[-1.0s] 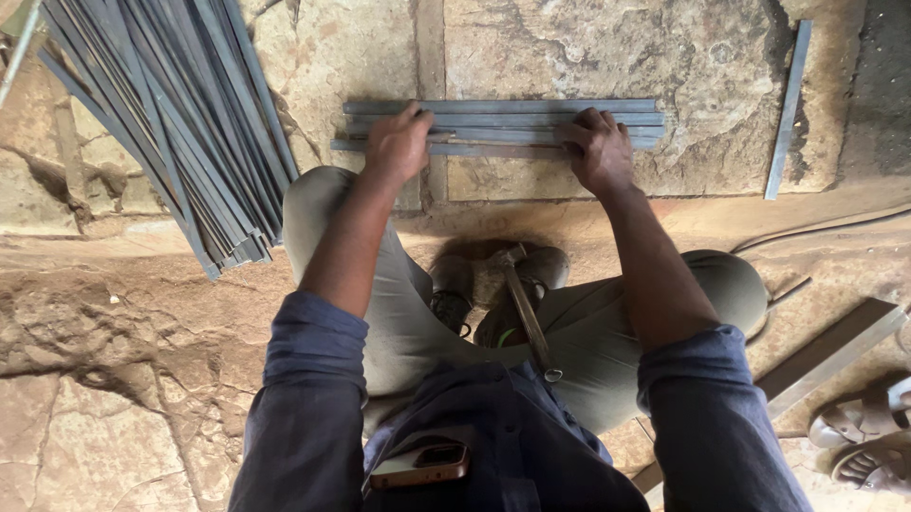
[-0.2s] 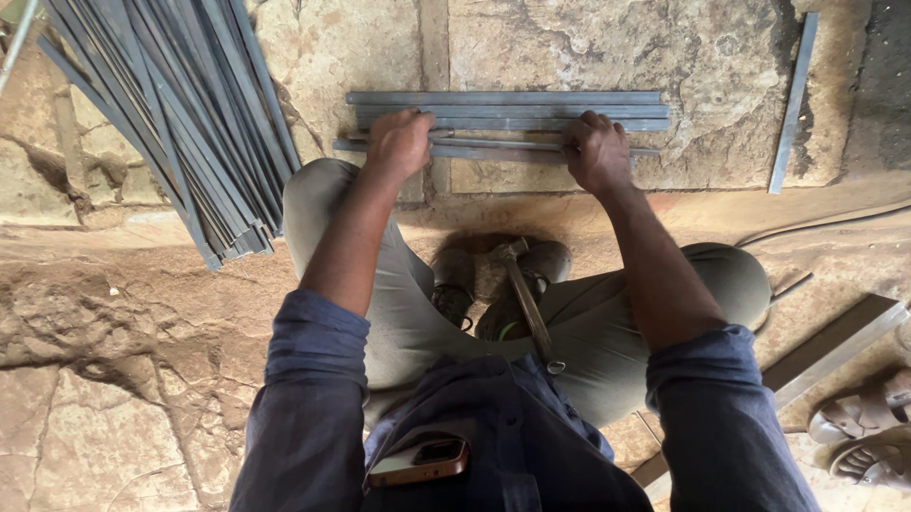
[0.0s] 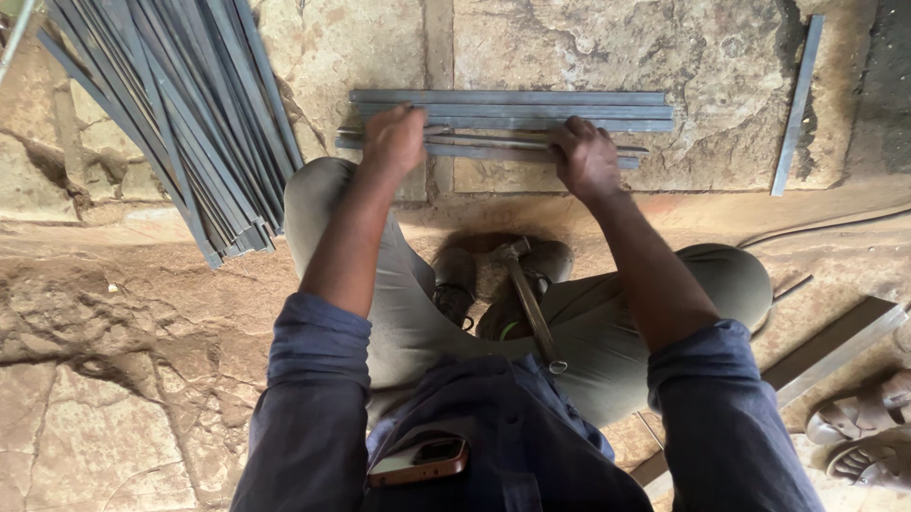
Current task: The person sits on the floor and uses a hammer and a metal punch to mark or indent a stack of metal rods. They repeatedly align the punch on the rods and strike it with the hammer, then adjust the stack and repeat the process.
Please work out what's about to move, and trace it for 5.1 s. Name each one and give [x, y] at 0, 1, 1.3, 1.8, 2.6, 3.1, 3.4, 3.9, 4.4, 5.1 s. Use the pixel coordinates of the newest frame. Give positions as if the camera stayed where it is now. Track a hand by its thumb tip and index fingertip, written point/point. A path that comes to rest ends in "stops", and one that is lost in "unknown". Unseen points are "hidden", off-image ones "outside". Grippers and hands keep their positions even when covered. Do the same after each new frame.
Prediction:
set of long blue-grey metal strips: [505, 127] [505, 128] [511, 127] [514, 124] [521, 116] [515, 117] [514, 121] [511, 123] [500, 121] [485, 119]
short flat metal bar: [797, 105] [797, 105] [797, 105] [797, 105] [797, 105] [770, 111] [689, 114] [662, 126] [654, 132] [641, 123]
pointed steel punch: [421, 131] [427, 136] [447, 141] [446, 140] [448, 142] [460, 145] [461, 136] [453, 144] [447, 134] [439, 133]
left hand: [421, 130]/[416, 129] [440, 156]/[438, 124] [450, 159]/[449, 127] [450, 157]/[453, 126] [453, 156]/[452, 134] [464, 159]/[457, 131] [469, 145]/[456, 128] [464, 162]/[460, 96] [455, 160]/[452, 93] [453, 156]/[434, 84]
right hand: [552, 142]/[554, 142] [543, 164]/[545, 136] [562, 161]/[564, 141] [562, 161]/[570, 139] [608, 126]/[621, 102] [749, 139]/[770, 136] [688, 133]/[695, 131] [655, 142]/[663, 134] [646, 139]/[652, 134] [638, 151]/[642, 132]

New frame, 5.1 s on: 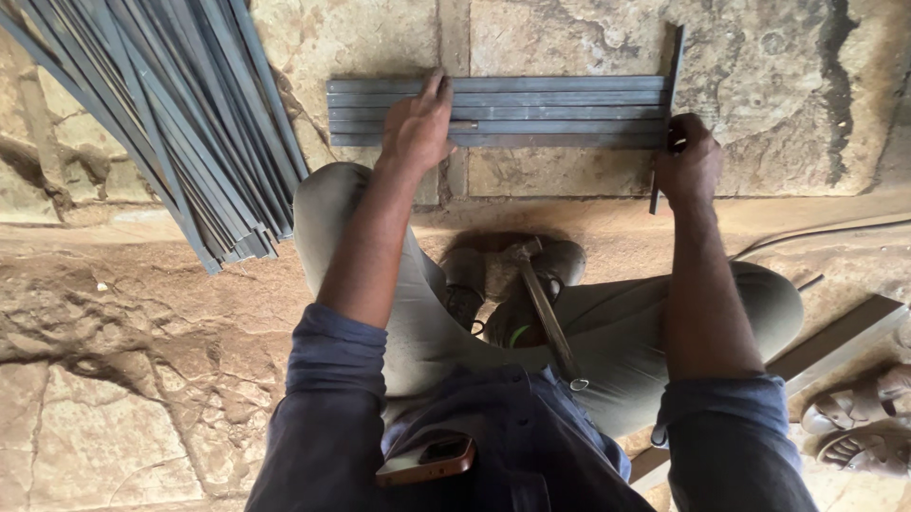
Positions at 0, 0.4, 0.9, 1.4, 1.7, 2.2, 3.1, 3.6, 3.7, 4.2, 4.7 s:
short flat metal bar: [668, 119] [670, 123] [691, 117] stops
pointed steel punch: [447, 125] [453, 129] [398, 87] [416, 56] [411, 50] [452, 64] [443, 67] [444, 65] [445, 67] [446, 67] [485, 63]
metal-handled hammer: [547, 310] [547, 310] [547, 310] [550, 307] [529, 288] [523, 270] [524, 274] [523, 272] [523, 272] [523, 273] [555, 253]
left hand: [461, 150]/[442, 71] [454, 155]/[441, 88] [386, 52]/[396, 54] [433, 60]/[403, 46] [431, 52]/[408, 40] [468, 65]/[457, 55] [463, 67]/[449, 61] [464, 67]/[450, 57] [464, 68]/[449, 57] [467, 72]/[452, 57] [498, 74]/[496, 65]
right hand: [662, 148]/[667, 129] [665, 145]/[672, 133] [627, 162]/[634, 151] [526, 300]/[522, 249] [516, 308]/[514, 251] [504, 266]/[499, 245] [500, 265]/[497, 247] [500, 263]/[495, 250] [500, 262]/[496, 249] [505, 253]/[494, 244] [545, 234]/[536, 230]

